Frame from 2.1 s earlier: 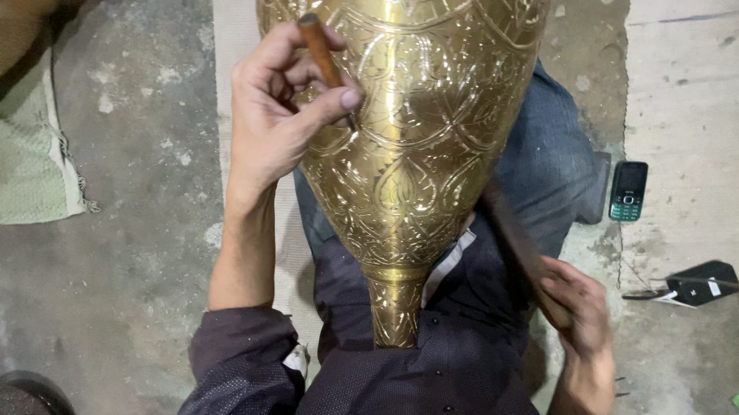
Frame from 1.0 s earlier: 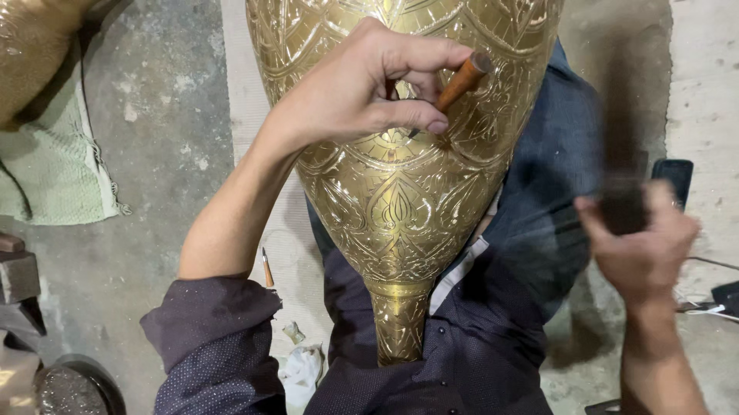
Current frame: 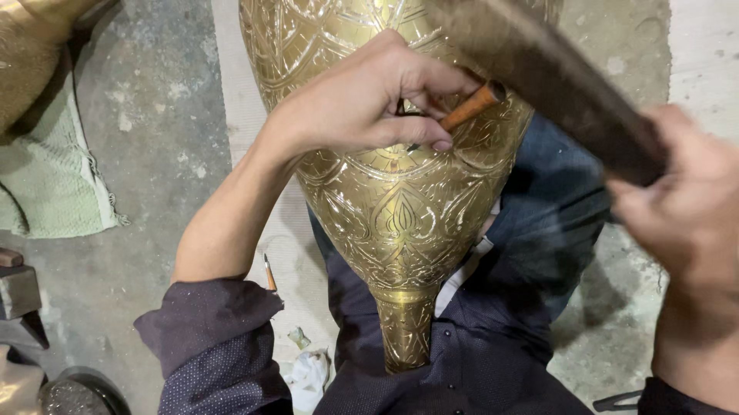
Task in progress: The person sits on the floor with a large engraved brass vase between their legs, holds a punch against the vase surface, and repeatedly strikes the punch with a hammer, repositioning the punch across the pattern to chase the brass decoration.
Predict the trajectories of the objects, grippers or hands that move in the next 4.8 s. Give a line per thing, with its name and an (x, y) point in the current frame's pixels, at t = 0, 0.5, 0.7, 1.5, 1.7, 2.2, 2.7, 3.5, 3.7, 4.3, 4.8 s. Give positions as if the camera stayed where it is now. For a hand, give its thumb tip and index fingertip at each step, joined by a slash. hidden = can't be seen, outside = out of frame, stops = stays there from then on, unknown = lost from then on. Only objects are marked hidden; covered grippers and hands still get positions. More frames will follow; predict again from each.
orange-handled metal punch: (462, 113) (463, 119) (463, 124) (462, 146) (462, 151) (462, 162) (458, 173) (460, 189) (457, 191) (449, 194) (444, 197)
dark wooden striking bat: (560, 83) (679, 112) (683, 150) (655, 202) (541, 112) (577, 182) (632, 244) (589, 250) (621, 272) (602, 276) (499, 260)
left hand: (453, 145)/(477, 102) (453, 144)/(494, 98) (456, 143)/(495, 90) (450, 174)/(503, 138) (434, 177)/(482, 143) (435, 197)/(469, 168) (444, 200)/(440, 174) (435, 168)/(415, 169) (434, 167)/(418, 178) (427, 178)/(401, 153) (408, 200)/(397, 165)
right hand: (600, 154)/(623, 126) (591, 148)/(627, 122) (607, 153)/(629, 128) (573, 180)/(595, 178) (559, 185)/(576, 189) (546, 195)/(557, 199) (547, 202)/(575, 208) (534, 214)/(557, 211) (539, 210)/(554, 216) (538, 212)/(562, 217) (525, 228)/(562, 219)

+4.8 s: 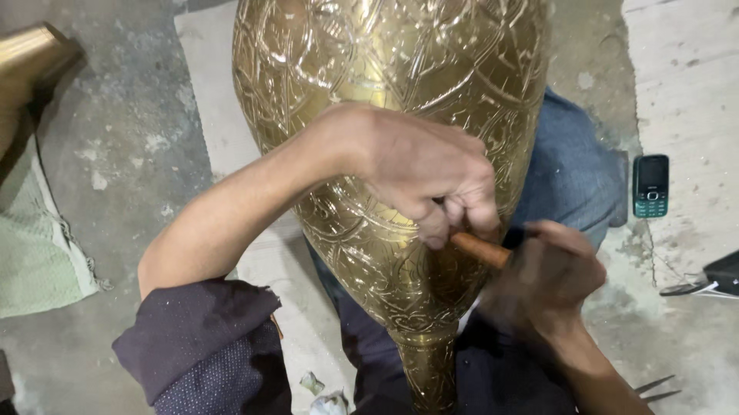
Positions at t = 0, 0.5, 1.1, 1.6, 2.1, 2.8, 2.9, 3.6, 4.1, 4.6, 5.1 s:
large engraved brass vase: (397, 159) (397, 159) (397, 159) (397, 159) (401, 177) (385, 194) stops
orange-handled metal punch: (471, 244) (468, 249) (461, 212) (282, 203) (301, 178) (314, 178) (319, 179) (337, 179) (341, 185) (353, 198) (355, 203)
dark wooden striking bat: (520, 288) (532, 260) (590, 227) (602, 212) (612, 198) (515, 146) (560, 147) (468, 146) (549, 146) (545, 148) (397, 169)
left hand: (433, 248)/(421, 217) (429, 248)/(424, 236) (456, 233)/(477, 224) (309, 217)/(288, 187) (323, 190)/(311, 171) (333, 188)/(319, 161) (336, 191)/(328, 163) (337, 186)/(338, 160) (345, 200)/(345, 168) (349, 219)/(357, 190) (347, 210)/(356, 202)
right hand: (540, 254)/(575, 242) (524, 245)/(552, 237) (551, 247)/(566, 242) (536, 279)/(546, 271) (543, 277)/(566, 265) (550, 230)/(566, 164) (541, 215)/(557, 151) (522, 175)/(496, 137) (514, 184)/(477, 151) (515, 196)/(484, 164) (490, 218)/(477, 184)

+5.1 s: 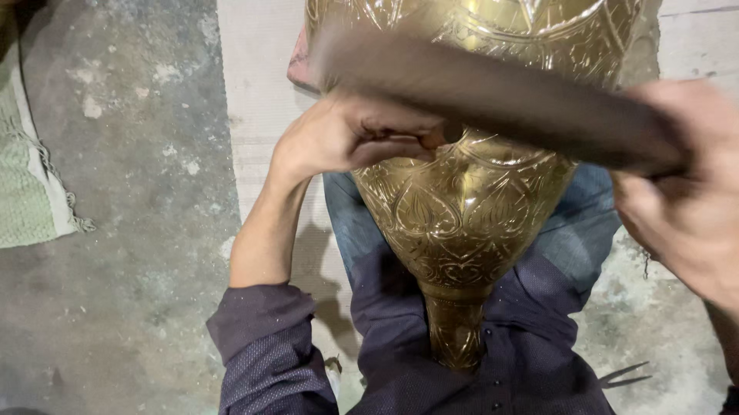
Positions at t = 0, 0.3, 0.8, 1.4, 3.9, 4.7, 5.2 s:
orange-handled metal punch: (434, 138) (436, 145) (434, 150) (335, 81) (343, 130) (342, 139) (344, 141)
dark wooden striking bat: (502, 98) (520, 98) (480, 106) (593, 39) (230, 53) (228, 84) (225, 112)
left hand: (423, 145)/(435, 137) (414, 158)/(433, 137) (403, 165)/(414, 150) (353, 98)/(348, 79) (365, 126)/(348, 127) (365, 128)/(348, 132) (368, 134)/(350, 137)
right hand: (600, 153)/(597, 115) (606, 143)/(610, 108) (596, 140)/(604, 115) (612, 129)/(649, 70) (291, 57)/(267, 13) (370, 81)/(355, 30) (353, 99)/(337, 40)

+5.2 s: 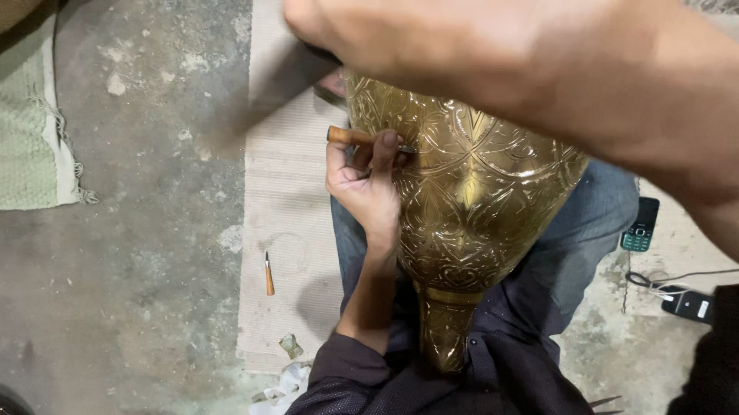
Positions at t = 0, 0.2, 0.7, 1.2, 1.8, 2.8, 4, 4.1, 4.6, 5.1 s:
large engraved brass vase: (473, 148) (473, 148) (465, 151) (488, 157) (476, 172) stops
orange-handled metal punch: (365, 139) (366, 141) (322, 147) (409, 154) (547, 138) (573, 169) (544, 160) (558, 163) stops
dark wooden striking bat: (277, 92) (243, 101) (320, 21) (626, 167) (611, 215) (715, 187) (617, 141) (737, 167) (691, 146) (660, 141)
left hand: (389, 135)/(371, 137) (390, 138)/(374, 140) (339, 143)/(320, 138) (432, 160)/(417, 137) (543, 162)/(572, 108) (574, 193)/(601, 150) (535, 186)/(543, 157) (554, 187)/(577, 145) (548, 188)/(582, 143) (551, 185)/(584, 154)
right hand: (389, 97)/(383, 45) (370, 101)/(363, 52) (499, 67)/(535, 13) (572, 241)/(591, 226) (546, 273)/(557, 275) (648, 216)/(682, 213) (673, 203)/(691, 179) (679, 200)/(711, 175) (674, 196)/(681, 185) (688, 204)/(698, 179)

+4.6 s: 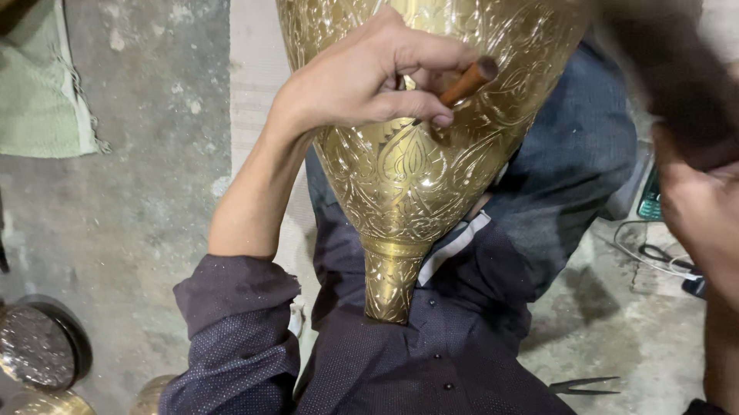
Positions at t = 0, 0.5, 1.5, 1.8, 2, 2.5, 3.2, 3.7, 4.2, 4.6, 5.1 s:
orange-handled metal punch: (461, 89) (458, 87) (462, 85) (462, 85) (466, 83) (457, 89) (451, 90) (444, 91) (450, 91) (433, 98) (430, 97)
dark wooden striking bat: (670, 69) (612, 60) (721, 99) (695, 97) outside outside (710, 95) outside outside (731, 116) (737, 130)
left hand: (451, 119)/(486, 61) (452, 115)/(481, 72) (455, 116)/(489, 61) (458, 119)/(498, 62) (454, 121)/(490, 67) (453, 124)/(482, 58) (447, 128)/(472, 51) (438, 123)/(465, 55) (444, 125)/(452, 81) (438, 132)/(456, 73) (428, 130)/(444, 73)
right hand: (645, 137)/(653, 122) (642, 142)/(653, 108) (664, 145)/(689, 103) (667, 146)/(686, 96) (664, 144)/(689, 109) (681, 143)/(718, 102) (665, 153)/(689, 110) (677, 136)/(684, 124) (687, 137)/(708, 102) (672, 143)/(693, 89) (672, 147)/(677, 124)

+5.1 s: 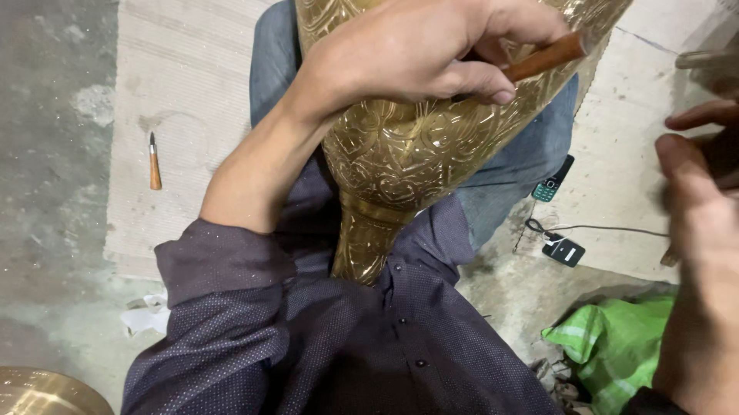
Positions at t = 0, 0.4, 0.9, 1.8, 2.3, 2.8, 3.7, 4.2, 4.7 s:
orange-handled metal punch: (531, 65) (523, 68) (523, 66) (511, 71) (503, 70) (492, 73) (472, 76) (457, 82) (446, 89)
dark wooden striking bat: (718, 156) (654, 80) (711, 157) (716, 121) (724, 154) (701, 72) (709, 80) (583, 73) (661, 104)
left hand: (514, 101)/(560, 43) (510, 108)/(542, 54) (508, 103)/(556, 34) (493, 105)/(534, 47) (493, 106)/(509, 69) (487, 108)/(495, 75) (468, 100)/(475, 67) (460, 109)/(461, 80) (450, 112)/(447, 94)
right hand: (667, 159)/(673, 142) (679, 159)/(695, 140) (670, 160)/(687, 142) (675, 165)/(683, 146) (676, 153)/(681, 143) (673, 139)/(679, 128) (661, 128)/(662, 126) (651, 137)/(651, 131) (643, 141)/(643, 134)

